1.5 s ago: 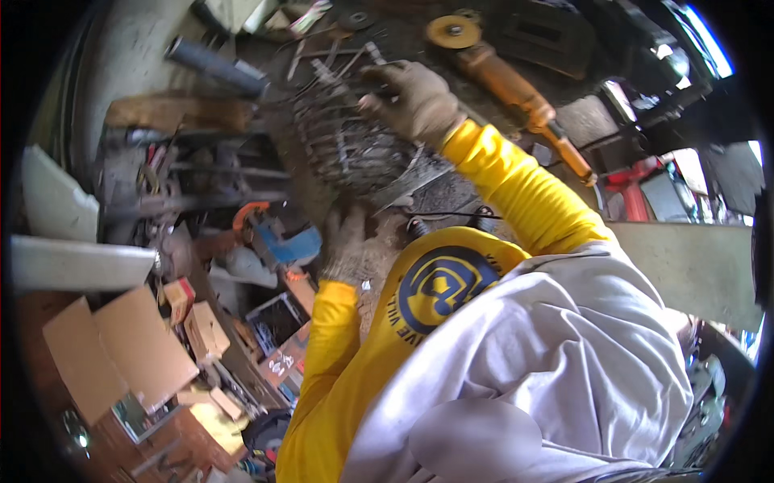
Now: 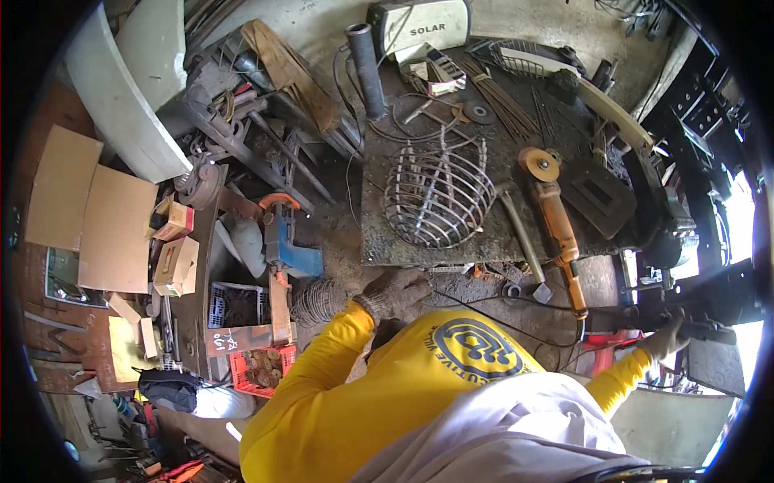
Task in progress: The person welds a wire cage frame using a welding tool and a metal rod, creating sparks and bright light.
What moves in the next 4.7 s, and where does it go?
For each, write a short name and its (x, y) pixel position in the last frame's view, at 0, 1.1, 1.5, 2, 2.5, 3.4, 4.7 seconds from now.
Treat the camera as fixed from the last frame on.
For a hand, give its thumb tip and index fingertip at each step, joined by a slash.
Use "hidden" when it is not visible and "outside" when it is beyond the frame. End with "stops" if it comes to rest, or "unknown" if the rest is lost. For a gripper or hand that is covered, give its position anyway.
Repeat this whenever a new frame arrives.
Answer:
wire cage frame: (439, 193) (443, 202) (444, 214) (444, 230) (444, 216) stops
welding electrode holder with rod: (701, 330) (513, 359) (510, 342) (489, 315) (488, 302) (482, 290) (481, 279)
left hand: (428, 289)/(424, 284) (489, 179)/(480, 156) (465, 201)/(456, 180) (454, 215)/(450, 202) (462, 204)/(450, 190) (478, 197)/(474, 181) (475, 200)/(472, 182)
right hand: (682, 312)/(678, 311) (486, 374)/(483, 357) (488, 364)/(488, 345) (453, 337)/(480, 317) (452, 317)/(488, 304) (455, 307)/(479, 297) (455, 299)/(474, 292)

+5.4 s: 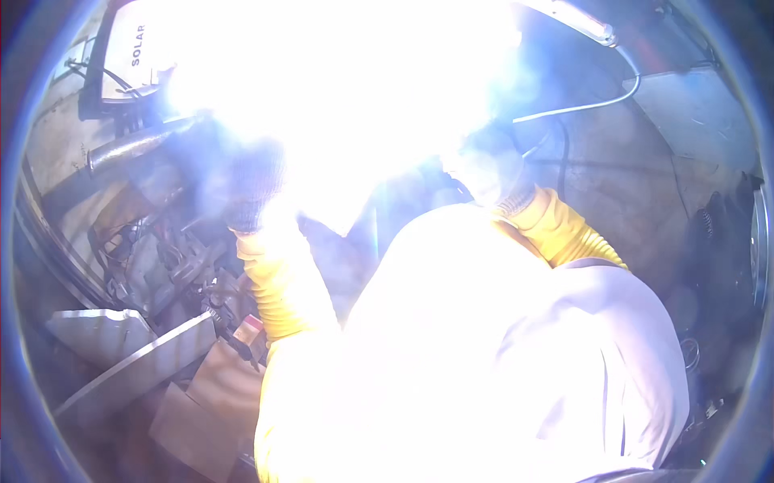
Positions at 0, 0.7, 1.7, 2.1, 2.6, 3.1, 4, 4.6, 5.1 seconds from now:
left hand: (271, 105)/(250, 93) (314, 75)/(284, 69) (307, 75)/(288, 72) (312, 75)/(283, 67) (262, 99)/(240, 93) (307, 73)/(287, 65) (293, 89)/(268, 74) (309, 73)/(291, 68) (311, 71)/(284, 66)
right hand: (450, 162)/(449, 129) (453, 162)/(462, 124) (453, 159)/(463, 117) (445, 160)/(463, 127) (450, 154)/(447, 121) (454, 160)/(458, 119) (446, 149)/(443, 122) (447, 160)/(458, 126) (439, 162)/(456, 124)

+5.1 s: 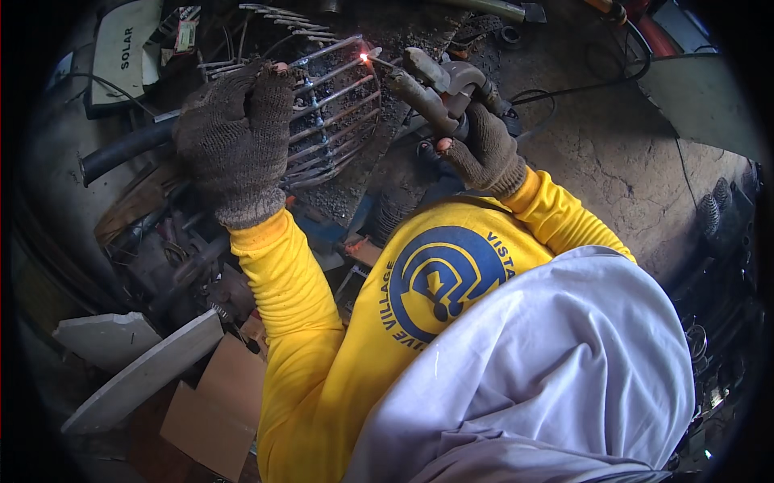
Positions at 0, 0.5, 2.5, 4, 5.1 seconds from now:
wire cage frame: (317, 109) hidden (302, 89) stops
welding electrode holder with rod: (438, 92) hidden (437, 64) (413, 55) (420, 53)
left hand: (287, 68)/(260, 66) (227, 104)/(205, 94) (233, 61)/(231, 72) (240, 56)/(227, 73) (242, 64)/(230, 53)
right hand: (436, 150)/(450, 109) (437, 138)/(433, 121) (435, 126)/(446, 82) (413, 115)/(425, 74) (423, 111)/(428, 67)

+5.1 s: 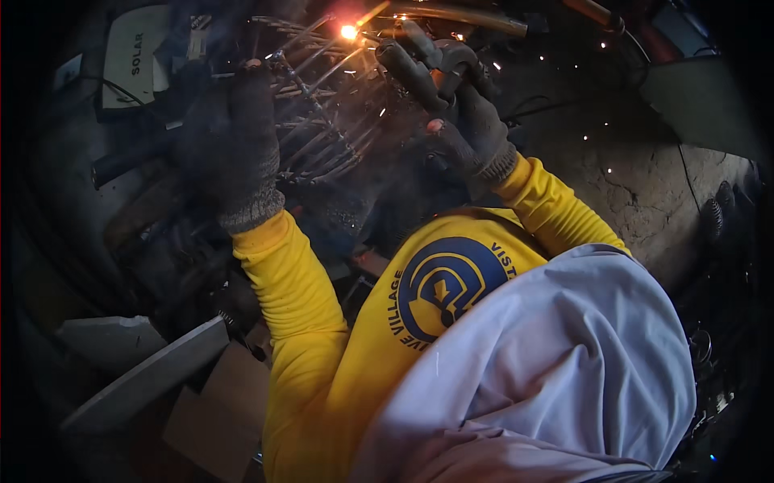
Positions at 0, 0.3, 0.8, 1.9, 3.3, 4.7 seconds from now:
welding electrode holder with rod: (426, 69) (420, 74) (427, 79) (442, 92) (450, 88) (449, 88)
left hand: (255, 80)/(243, 68) (254, 70)/(244, 85) (255, 68)/(244, 86) (265, 86)/(246, 97) (272, 85)/(249, 97) (271, 91)/(238, 81)
right hand: (429, 126)/(434, 82) (425, 132)/(435, 86) (430, 133)/(440, 93) (449, 146)/(453, 111) (456, 140)/(456, 99) (459, 141)/(458, 95)

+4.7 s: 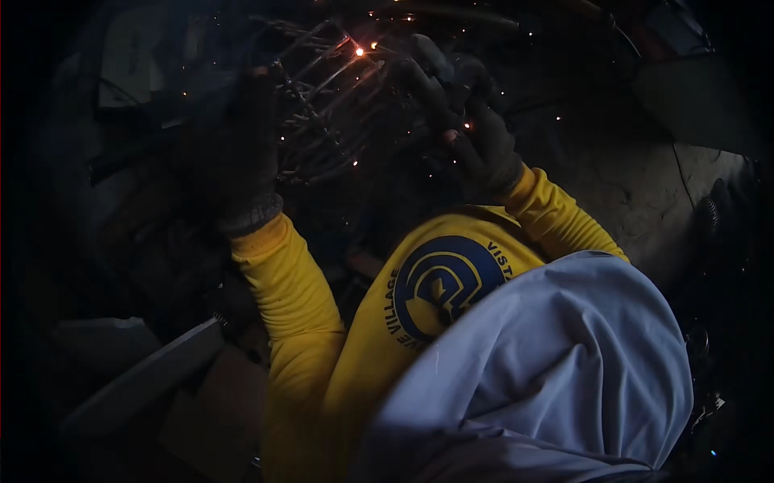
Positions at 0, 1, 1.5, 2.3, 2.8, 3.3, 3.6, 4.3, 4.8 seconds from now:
wire cage frame: (317, 105) (328, 98) (335, 94) (332, 96) (330, 98) (329, 98) (326, 104) (331, 91) (330, 90)
left hand: (266, 86)/(235, 75) (233, 90)/(213, 91) (281, 63)/(259, 71) (245, 94)/(227, 90) (279, 67)/(257, 76) (271, 67)/(255, 78) (243, 97)/(222, 90) (277, 56)/(260, 69) (283, 48)/(255, 70)
right hand: (448, 134)/(446, 90) (444, 135)/(439, 118) (460, 137)/(452, 103) (444, 143)/(438, 116) (454, 134)/(450, 103) (448, 135)/(448, 106) (444, 131)/(437, 90) (456, 140)/(457, 112) (446, 134)/(449, 106)

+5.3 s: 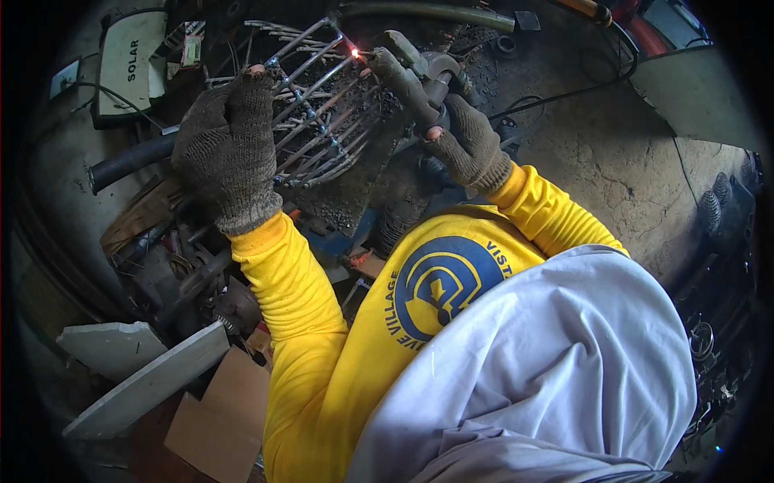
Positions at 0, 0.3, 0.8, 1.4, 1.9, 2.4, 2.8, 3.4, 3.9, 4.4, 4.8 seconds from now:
welding electrode holder with rod: (417, 80) (420, 81) (424, 77) (420, 76) (418, 75) (435, 77) (439, 81) (431, 87) (428, 86) (435, 86) (437, 89)
left hand: (260, 83)/(240, 81) (221, 115)/(208, 95) (265, 71)/(245, 83) (260, 69)/(243, 88) (261, 71)/(242, 87) (263, 70)/(244, 86) (260, 70)/(241, 86) (260, 76)/(242, 97) (262, 76)/(243, 93) (257, 74)/(239, 89) (257, 81)/(240, 99)
right hand: (427, 133)/(426, 101) (427, 135)/(423, 105) (436, 131)/(430, 105) (436, 130)/(428, 113) (438, 128)/(428, 108) (456, 131)/(441, 110) (462, 135)/(449, 112) (454, 138)/(444, 112) (453, 138)/(444, 111) (458, 136)/(447, 110) (461, 139)/(450, 114)

